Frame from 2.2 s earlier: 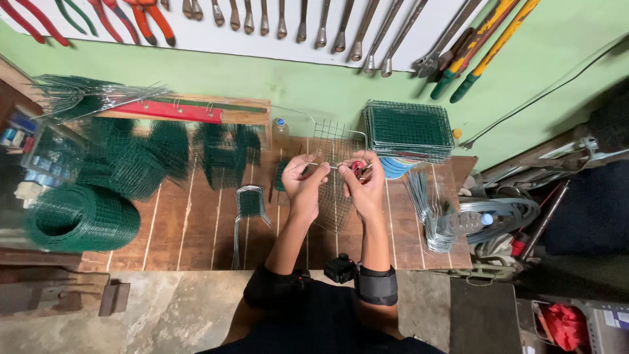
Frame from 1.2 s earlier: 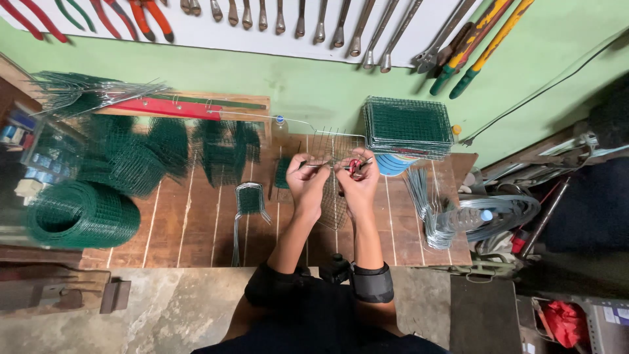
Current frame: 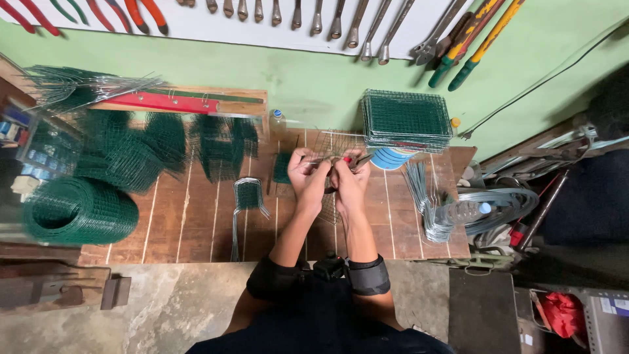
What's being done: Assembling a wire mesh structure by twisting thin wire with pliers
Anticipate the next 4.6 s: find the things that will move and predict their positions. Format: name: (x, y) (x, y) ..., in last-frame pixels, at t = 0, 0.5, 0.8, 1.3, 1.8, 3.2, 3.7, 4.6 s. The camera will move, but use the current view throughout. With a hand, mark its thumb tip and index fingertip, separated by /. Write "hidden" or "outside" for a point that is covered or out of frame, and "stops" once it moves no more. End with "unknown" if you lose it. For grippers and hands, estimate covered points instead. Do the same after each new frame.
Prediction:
bent wire frame with small mesh panel: (332, 148) (337, 134) (336, 134) (328, 130) (310, 128) (279, 132) (282, 138) (273, 137)
small red-handled pliers: (352, 162) (357, 162) (355, 160) (349, 158) (329, 156) (309, 163) (309, 168) (304, 187)
left hand: (328, 160)/(315, 154) (327, 156)/(314, 136) (324, 155)/(312, 136) (310, 155)/(286, 131) (294, 156)/(272, 141) (270, 157)/(250, 148) (270, 159)/(255, 154) (262, 156)/(275, 143)
right hand: (336, 159)/(345, 156) (345, 158)/(349, 145) (342, 158)/(348, 143) (333, 155)/(355, 130) (309, 152)/(341, 121) (293, 155)/(314, 127) (295, 161)/(314, 134) (301, 179)/(298, 173)

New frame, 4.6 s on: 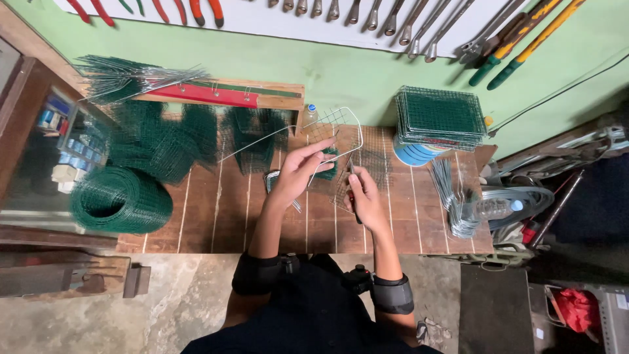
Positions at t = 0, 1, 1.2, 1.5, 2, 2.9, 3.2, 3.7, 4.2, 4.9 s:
bent wire frame with small mesh panel: (332, 135) (353, 136) (360, 135) (371, 140) (380, 147) (387, 146) (393, 144) (397, 145) (395, 139) (390, 140)
small red-handled pliers: (354, 185) (359, 178) (366, 178) (375, 181) (380, 181) (395, 175) (402, 173) (410, 165) (400, 168) (396, 174)
left hand: (321, 154)/(332, 140) (344, 154)/(351, 140) (348, 152)/(357, 141) (367, 166)/(370, 147) (375, 169)/(377, 151) (381, 171)/(384, 152) (385, 170)/(390, 150) (389, 171)/(393, 152) (389, 169)/(392, 149) (384, 169)/(384, 148)
right hand: (352, 177)/(347, 170) (362, 173)/(353, 171) (368, 172)/(358, 170) (377, 176)/(366, 173) (383, 178)/(373, 174) (394, 178)/(392, 168) (397, 175)/(395, 163) (402, 174)/(403, 166) (399, 171)/(396, 163) (396, 177)/(394, 167)

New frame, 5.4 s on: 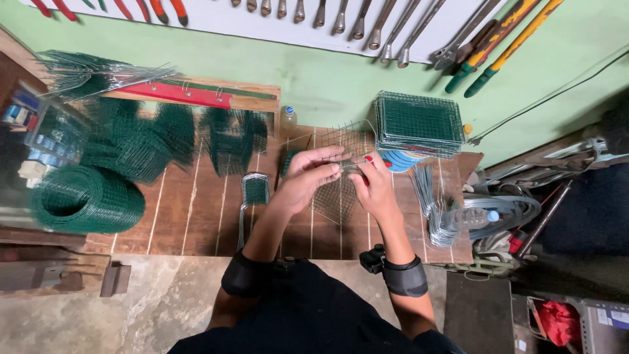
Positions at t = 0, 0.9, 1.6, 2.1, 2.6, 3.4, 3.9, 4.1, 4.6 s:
bent wire frame with small mesh panel: (347, 145) (305, 140) (302, 160) (303, 151) (316, 141) (304, 141) (297, 137) stops
small red-handled pliers: (362, 166) (313, 170) (345, 162) (334, 172) (332, 165) (325, 161) (316, 158) (316, 158) (330, 150)
left hand: (333, 167)/(342, 150) (301, 165)/(304, 145) (291, 179)/(301, 157) (288, 151)/(280, 144) (293, 153)/(282, 147) (283, 152)/(278, 149) (284, 155)/(271, 151) (283, 153)/(266, 153) (270, 156)/(262, 157)
right hand: (351, 174)/(354, 162) (311, 172)/(310, 162) (327, 154)/(332, 162) (321, 169)/(319, 162) (318, 162)/(329, 145) (310, 156)/(315, 148) (301, 155)/(306, 150) (298, 154)/(303, 149) (317, 149)/(319, 140)

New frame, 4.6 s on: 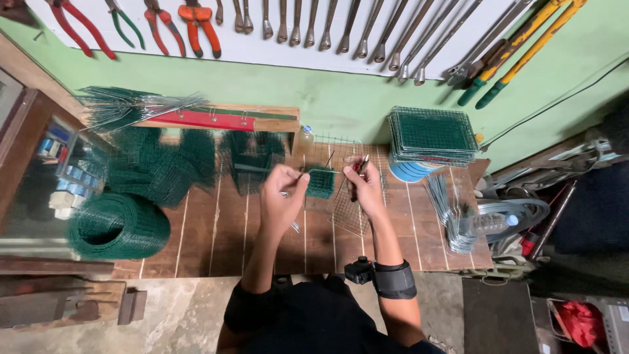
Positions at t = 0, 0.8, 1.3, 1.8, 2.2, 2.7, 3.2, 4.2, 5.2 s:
bent wire frame with small mesh panel: (329, 155) (317, 151) (321, 151) (312, 147) (314, 151) (315, 155) (324, 164) (325, 158) (324, 167)
small red-handled pliers: (359, 169) (348, 184) (345, 184) (330, 186) (331, 177) (331, 180) (337, 190) (353, 186) (337, 186)
left hand: (306, 177)/(298, 179) (323, 174)/(319, 162) (326, 175)/(325, 158) (318, 171)/(313, 153) (321, 174)/(317, 159) (321, 177)/(319, 161) (322, 190)/(323, 166) (326, 182)/(324, 161) (325, 180)/(326, 172)
right hand: (347, 169)/(347, 160) (330, 179)/(333, 169) (334, 174)/(328, 172) (331, 181)/(323, 173) (330, 180)/(329, 172) (330, 181)/(329, 175) (332, 192)/(332, 188) (343, 190)/(335, 173) (337, 190)/(334, 186)

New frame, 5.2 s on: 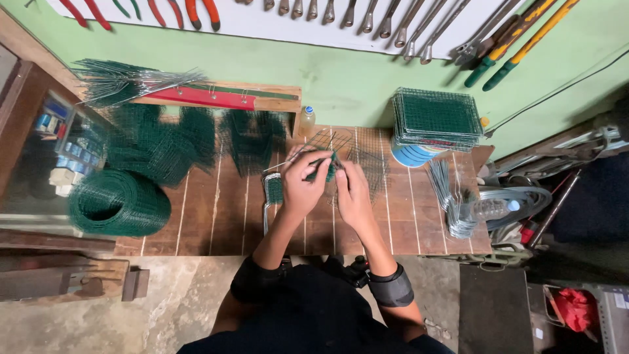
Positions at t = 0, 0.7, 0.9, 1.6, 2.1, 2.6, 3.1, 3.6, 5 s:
bent wire frame with small mesh panel: (326, 147) (326, 155) (326, 153) (333, 151) (340, 154) (341, 154) (341, 154) (339, 152) (346, 108)
small red-handled pliers: (339, 167) (340, 164) (339, 164) (347, 177) (349, 182) (347, 182) (347, 184) (344, 183) (398, 136)
left hand: (327, 161)/(328, 151) (329, 162)/(330, 159) (329, 164)/(330, 156) (332, 179)/(331, 156) (339, 187)/(343, 157) (336, 183)/(341, 153) (336, 185)/(340, 154) (337, 182)/(340, 152) (334, 126)/(328, 112)
right hand: (340, 171)/(336, 167) (341, 166)/(339, 168) (339, 167)/(339, 168) (347, 178)/(349, 180) (346, 181)/(344, 177) (346, 181)/(345, 181) (350, 184)/(348, 190) (346, 184)/(339, 181) (387, 138)/(401, 109)

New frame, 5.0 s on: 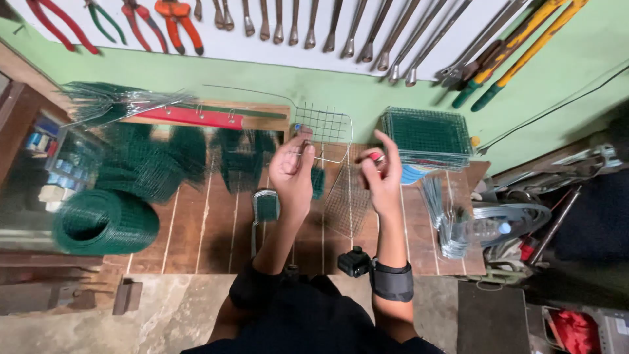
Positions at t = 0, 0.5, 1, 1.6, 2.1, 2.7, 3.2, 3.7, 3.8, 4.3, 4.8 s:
bent wire frame with small mesh panel: (322, 133) (367, 142) (352, 148) (351, 148) (357, 148) (356, 150) (359, 150) (360, 152) (360, 151) (377, 153) (373, 157)
small red-handled pliers: (374, 159) (392, 170) (381, 174) (378, 174) (385, 174) (384, 175) (386, 177) (387, 178) (389, 179) (403, 178) (401, 180)
left hand: (310, 149)/(305, 137) (361, 172)/(348, 137) (353, 174)/(335, 146) (350, 174)/(333, 146) (350, 176)/(347, 157) (352, 175)/(342, 152) (355, 171)/(345, 152) (356, 172)/(347, 153) (357, 171)/(347, 153) (359, 180)/(354, 159) (358, 176)/(352, 164)
right hand: (364, 161)/(377, 133) (379, 167)/(388, 144) (366, 171)/(367, 156) (362, 170)/(366, 157) (370, 169)/(375, 155) (369, 170)/(373, 157) (371, 171)/(375, 161) (371, 172)/(375, 163) (373, 173)/(377, 164) (391, 171)/(393, 162) (388, 174)/(390, 163)

